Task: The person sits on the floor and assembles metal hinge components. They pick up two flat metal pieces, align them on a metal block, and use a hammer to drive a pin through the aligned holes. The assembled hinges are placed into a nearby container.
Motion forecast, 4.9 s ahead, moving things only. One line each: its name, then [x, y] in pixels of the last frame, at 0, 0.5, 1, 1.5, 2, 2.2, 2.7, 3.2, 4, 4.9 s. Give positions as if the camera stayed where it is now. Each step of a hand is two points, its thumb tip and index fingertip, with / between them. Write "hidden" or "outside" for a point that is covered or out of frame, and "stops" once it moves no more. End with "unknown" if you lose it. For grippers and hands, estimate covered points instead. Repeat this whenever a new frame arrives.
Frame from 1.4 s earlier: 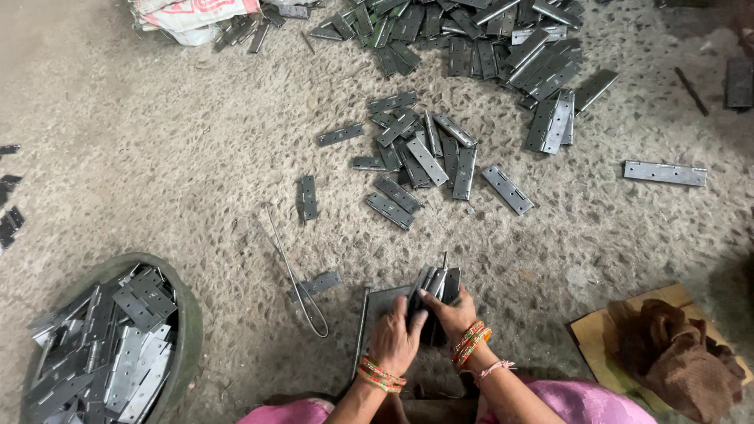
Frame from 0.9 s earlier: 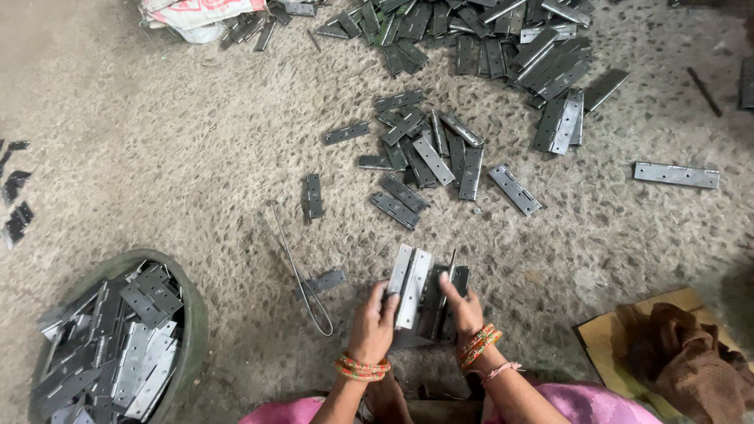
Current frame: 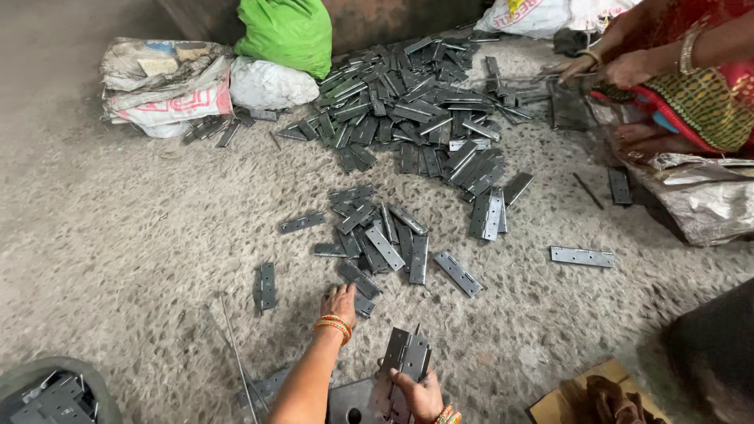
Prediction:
stack of metal hinges: [403, 367] [400, 365] [395, 363] [406, 351] [405, 376] [405, 374] [410, 380] [411, 378] [413, 364] outside
steel butt hinge: [358, 304] [350, 330] [338, 382] [387, 365] [365, 385] hidden hidden hidden hidden hidden
steel butt hinge: [359, 280] [359, 280] [359, 280] [359, 280] [359, 280] [359, 280] [352, 271] [337, 290] [307, 336] outside
left hand: [350, 308]/[353, 283] [348, 338]/[341, 327] [339, 370]/[328, 361] [386, 353]/[371, 343] [362, 386]/[355, 380] [394, 390]/[384, 382] [375, 294]/[382, 282] [359, 298]/[362, 291] [325, 361]/[316, 350] outside
right hand: [388, 364]/[387, 352] [387, 360]/[388, 352] [383, 361]/[387, 352] [381, 354]/[387, 341] [395, 365]/[394, 366] [402, 364]/[396, 365] [398, 375]/[400, 369] [399, 371]/[400, 367] [404, 353]/[407, 347] [405, 413]/[403, 406]

